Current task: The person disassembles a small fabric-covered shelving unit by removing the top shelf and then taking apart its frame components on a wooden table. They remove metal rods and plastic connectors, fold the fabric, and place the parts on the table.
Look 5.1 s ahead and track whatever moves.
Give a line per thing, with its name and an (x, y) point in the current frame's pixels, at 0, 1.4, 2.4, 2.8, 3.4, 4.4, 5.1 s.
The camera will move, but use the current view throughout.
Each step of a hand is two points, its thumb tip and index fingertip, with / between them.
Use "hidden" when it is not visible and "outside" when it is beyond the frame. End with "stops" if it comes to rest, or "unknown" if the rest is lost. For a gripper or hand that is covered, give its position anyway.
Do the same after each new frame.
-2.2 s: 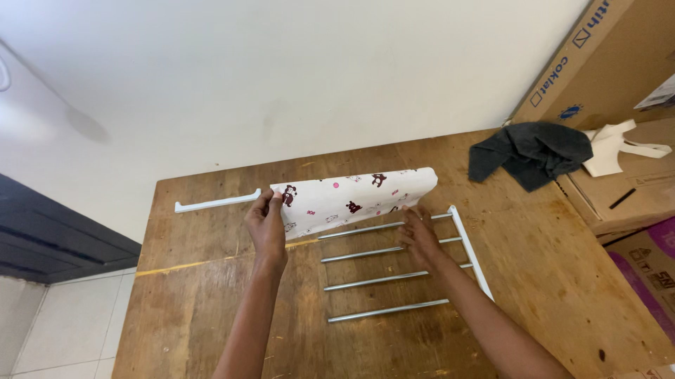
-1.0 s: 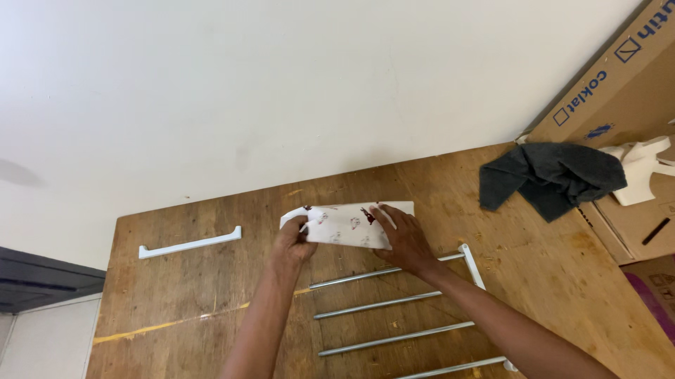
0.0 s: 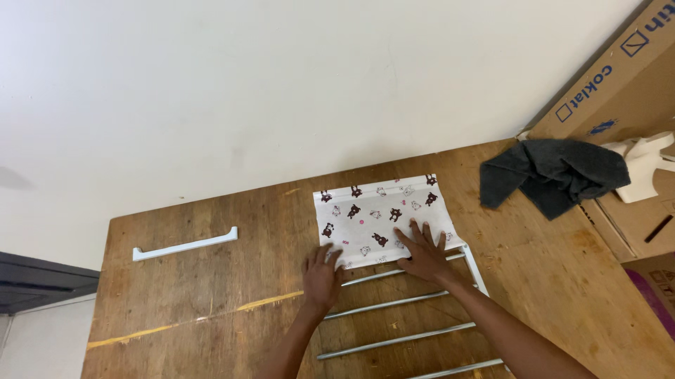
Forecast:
white bear-print fabric cover: (384, 219) (382, 199) stops
silver metal rod: (390, 273) (363, 292) (275, 351) (293, 350) (249, 342) (151, 248) (172, 207)
silver metal rod: (395, 301) (368, 318) (312, 343) stops
white plastic connector bar: (482, 288) (458, 298) (425, 332) (417, 327) (424, 309) stops
left hand: (341, 267)/(335, 249) (357, 314)/(342, 285) (381, 329)/(378, 322) (379, 343)/(383, 328) (331, 343)/(339, 304) (45, 278)/(40, 271) (109, 238)/(96, 223)
right hand: (400, 262)/(396, 230) (448, 296)/(454, 284) (419, 300)/(408, 294) (414, 306)/(411, 288) (351, 326)/(349, 319) (246, 223)/(250, 222) (229, 212)/(243, 190)

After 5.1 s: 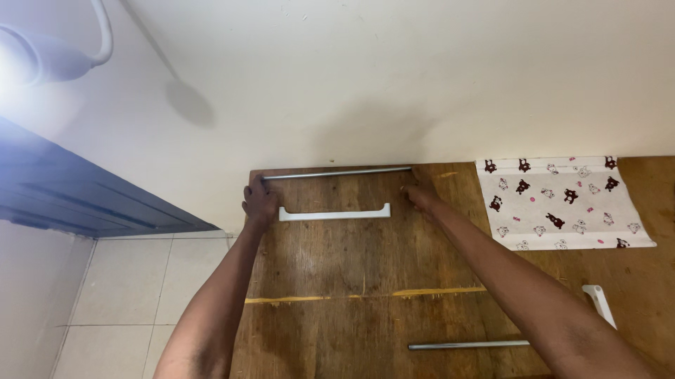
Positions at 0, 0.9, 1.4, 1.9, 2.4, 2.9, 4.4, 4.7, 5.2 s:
silver metal rod: (504, 343) (504, 343) (512, 344) (527, 362) (525, 373) (526, 361) (374, 246) (348, 200) (343, 178)
white plastic connector bar: (605, 314) (605, 314) (605, 351) (623, 352) (620, 349) (587, 346) (619, 325) stops
left hand: (272, 193)/(260, 175) (427, 326)/(416, 295) outside/(572, 346) outside/(657, 371) outside/(668, 378) outside/(655, 377) (260, 265)/(270, 254) (246, 204)/(260, 200) (253, 175)/(273, 186)
right hand: (403, 189)/(413, 167) (594, 338)/(603, 306) (631, 358)/(636, 339) outside/(654, 370) outside/(658, 367) (631, 361)/(620, 349) (471, 260)/(477, 237) (437, 223)/(441, 198) (423, 192)/(425, 174)

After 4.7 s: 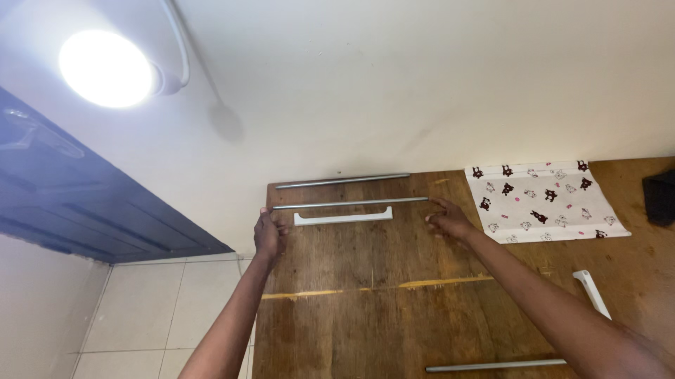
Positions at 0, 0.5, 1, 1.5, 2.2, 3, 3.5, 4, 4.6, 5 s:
silver metal rod: (350, 203) (345, 187) (353, 186) stops
silver metal rod: (524, 363) (524, 363) (524, 363) (524, 363) (522, 365) (525, 317) (534, 342) (511, 341) (493, 330) (482, 299)
silver metal rod: outside outside outside outside outside (539, 372) outside (481, 342) (530, 368) (530, 368)
white plastic connector bar: (601, 305) (601, 305) (601, 305) (601, 305) (579, 315) (627, 285) (631, 290) (602, 294) (621, 315) (621, 315)
left hand: (263, 208)/(274, 208) (267, 187)/(284, 197) (262, 204)/(270, 202) (388, 279)/(390, 271) (613, 367)/(601, 344) (644, 327)/(635, 317) outside/(652, 326) (603, 334)/(591, 326) (581, 351)/(592, 341) (425, 306)/(394, 285)
right hand: (428, 219)/(430, 198) (415, 195)/(416, 181) (442, 208)/(441, 189) (575, 312)/(578, 290) (616, 355)/(608, 338) outside/(655, 318) (673, 325)/(656, 319) (615, 313)/(606, 314) (598, 338)/(587, 336) (594, 312)/(580, 307)

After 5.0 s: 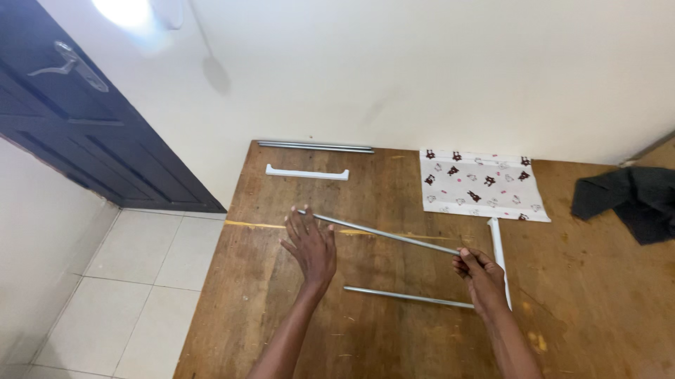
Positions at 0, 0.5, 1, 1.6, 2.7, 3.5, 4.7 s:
silver metal rod: (380, 233) (322, 212) (312, 170) (314, 156) (309, 153) stops
silver metal rod: (422, 299) (422, 299) (422, 299) (422, 299) (417, 302) (397, 295) (372, 295)
white plastic connector bar: (501, 265) (501, 265) (501, 265) (501, 265) (496, 270) (492, 243) (459, 279)
left hand: (330, 227)/(307, 207) (251, 212)/(242, 204) (252, 177)/(247, 167) (255, 156)/(251, 150) (410, 304)/(415, 289) (494, 294)/(484, 289) (445, 310)/(450, 299)
right hand: (465, 252)/(459, 251) (398, 217)/(404, 216) (372, 179)/(377, 170) (367, 163)/(378, 156) (496, 304)/(508, 291) (509, 287)/(500, 287) (474, 323)/(483, 316)

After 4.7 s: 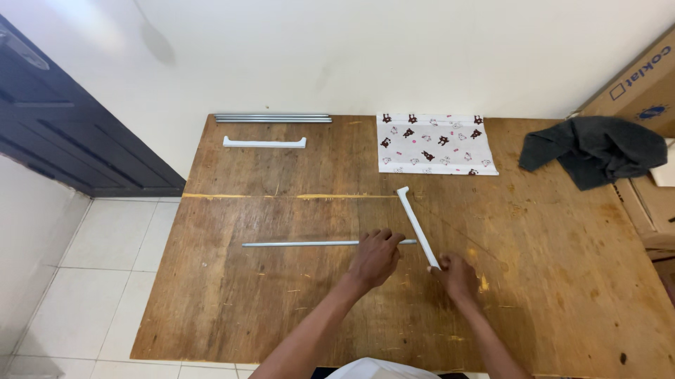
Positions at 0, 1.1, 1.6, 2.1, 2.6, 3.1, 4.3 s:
silver metal rod: (329, 243) (259, 154) (266, 123) (263, 116) stops
white plastic connector bar: (419, 230) (401, 182) (401, 182) (401, 182) (401, 182) (401, 182) (398, 218)
left hand: (396, 249)/(401, 240) (197, 152)/(190, 151) (208, 138)/(211, 131) (211, 132)/(213, 127) (214, 127)/(211, 126) (262, 158)/(265, 158) (341, 195)/(340, 187)
right hand: (430, 266)/(439, 260) (351, 163)/(350, 168) (333, 134)/(340, 131) (321, 129)/(333, 124) (323, 126)/(337, 120) (390, 195)/(401, 183) (433, 221)/(425, 226)

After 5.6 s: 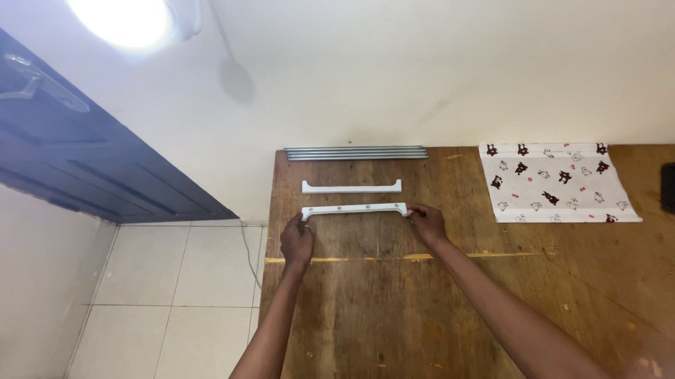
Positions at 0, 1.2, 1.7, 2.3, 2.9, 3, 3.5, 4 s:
white plastic connector bar: (354, 208) (346, 191) (346, 191) (346, 191) hidden hidden hidden hidden
left hand: (305, 227)/(300, 214) (337, 225)/(300, 208) (303, 313)/(248, 304) outside unknown
right hand: (410, 213)/(406, 208) (457, 223)/(474, 201) (487, 246)/(477, 211) outside outside outside unknown

